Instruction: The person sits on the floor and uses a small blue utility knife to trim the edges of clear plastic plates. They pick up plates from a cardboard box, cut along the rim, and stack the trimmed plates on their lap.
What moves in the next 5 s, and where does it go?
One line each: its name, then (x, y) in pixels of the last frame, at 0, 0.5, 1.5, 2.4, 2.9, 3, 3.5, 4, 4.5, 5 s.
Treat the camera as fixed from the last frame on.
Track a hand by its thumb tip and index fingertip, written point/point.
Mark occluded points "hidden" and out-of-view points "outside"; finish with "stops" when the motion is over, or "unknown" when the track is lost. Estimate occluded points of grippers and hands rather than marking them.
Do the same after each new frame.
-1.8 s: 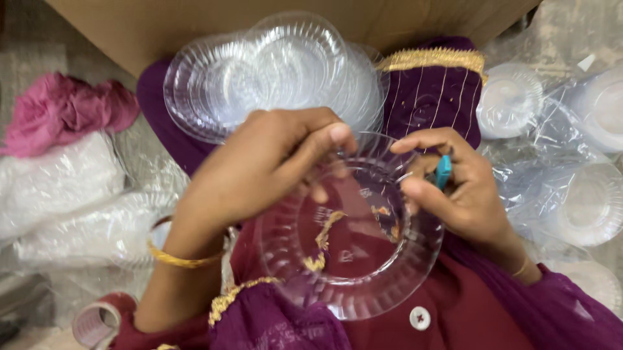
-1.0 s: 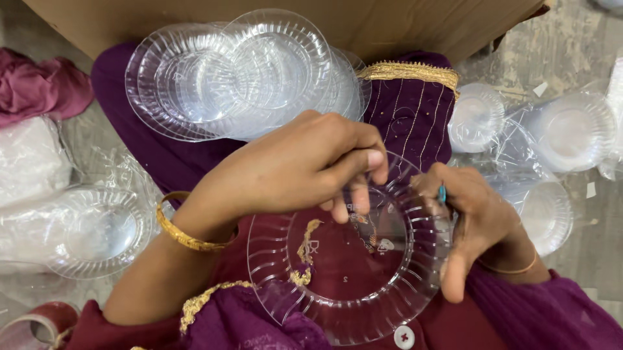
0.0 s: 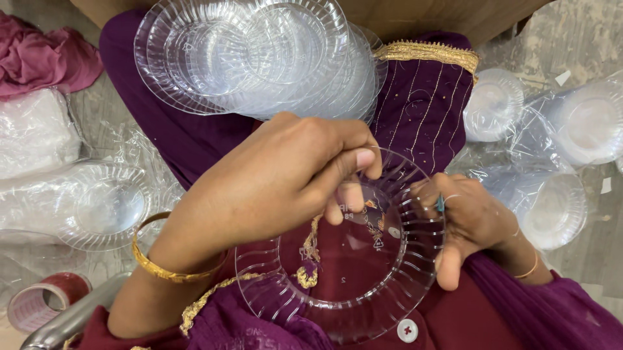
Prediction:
small blue utility knife: (440, 205) (430, 217) (399, 107) (402, 100) stops
clear plastic plate: (341, 245) (331, 246) (292, 64) (351, 60) (311, 173) (292, 177) (305, 180) (303, 179) (315, 174) (323, 165)
clear plastic plate: hidden hidden hidden hidden (314, 63) (313, 68) (313, 174) (303, 177) (328, 150) (332, 159)
clear plastic plate: hidden hidden hidden hidden hidden hidden (317, 59) (429, 40) (345, 137) (341, 150)
left hand: (366, 153)/(366, 177) (347, 155)/(355, 172) (231, 74)/(213, 26) (221, 73)/(233, 51) (274, 118)/(289, 90) (254, 117)/(270, 93) (247, 105)/(285, 100) (264, 115)/(288, 104) (278, 109)/(299, 98) (284, 105)/(281, 76)
right hand: (455, 288)/(435, 204) (419, 261)/(419, 216) (383, 101)/(408, 80) (407, 45)/(402, 29) (343, 64)/(369, 26) (341, 61)/(363, 24) (367, 86)/(366, 67) (463, 42)/(474, 16) (379, 118)/(375, 98) (374, 140)/(369, 124)

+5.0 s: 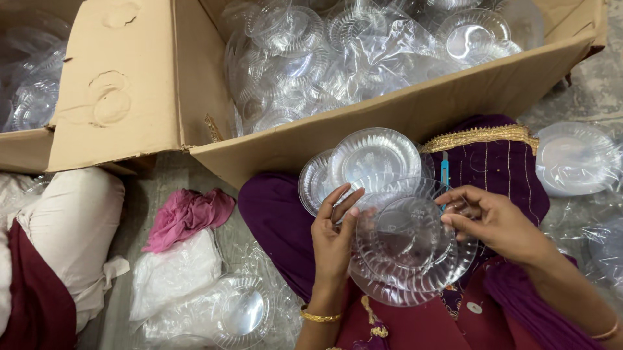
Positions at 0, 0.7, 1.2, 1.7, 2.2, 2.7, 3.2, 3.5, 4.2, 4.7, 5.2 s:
clear plastic plate: (401, 253) (338, 205) (395, 237) (349, 213) (372, 212) (383, 218) (387, 206) (372, 205) (392, 215) (395, 221) (403, 230)
clear plastic plate: (409, 245) (486, 187) (446, 208) hidden hidden hidden hidden hidden (413, 177) (414, 173) (401, 216)
clear plastic plate: (417, 233) (518, 172) (467, 193) (501, 174) (500, 180) (502, 197) (478, 157) (527, 151) (513, 156) (455, 149) (400, 202)
left hand: (355, 209)/(349, 186) (294, 206)/(286, 182) (346, 208)/(364, 198) (301, 202)/(314, 189) (315, 196)/(340, 189) (331, 196)/(355, 188) (343, 195)/(355, 177) (330, 195)/(333, 172) (362, 197)/(377, 199) (354, 197)/(366, 187) (345, 196)/(351, 173)
right hand: (447, 219)/(439, 204) (562, 166)/(559, 160) (489, 186)/(484, 177) (589, 153)/(549, 162) (586, 157)/(567, 156) (560, 165)/(552, 156) (533, 153)/(539, 145) (591, 147)/(595, 146) (581, 150)/(583, 145) (505, 143)/(506, 137) (450, 178)/(452, 154)

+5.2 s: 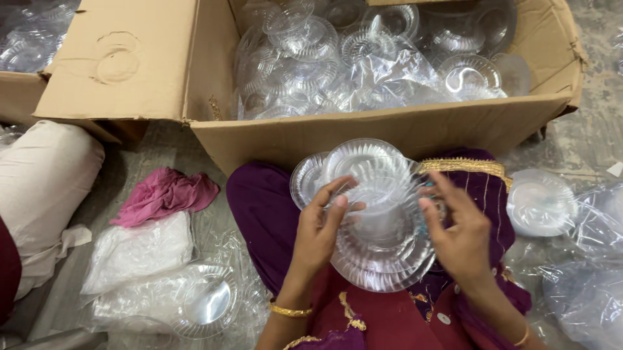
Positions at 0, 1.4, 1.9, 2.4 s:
clear plastic plate: (382, 239) (360, 276) stops
clear plastic plate: (382, 226) (360, 276) stops
clear plastic plate: (384, 212) (360, 276) stops
clear plastic plate: hidden (444, 156) (359, 272) (359, 275)
clear plastic plate: hidden (370, 179) (410, 172) (361, 273)
left hand: (333, 197)/(341, 178) (329, 219)/(352, 205) (332, 231)/(349, 206) (313, 206)/(348, 202)
right hand: (433, 197)/(437, 175) (467, 147)/(471, 128) (425, 153)/(430, 139) (390, 167)/(399, 148)

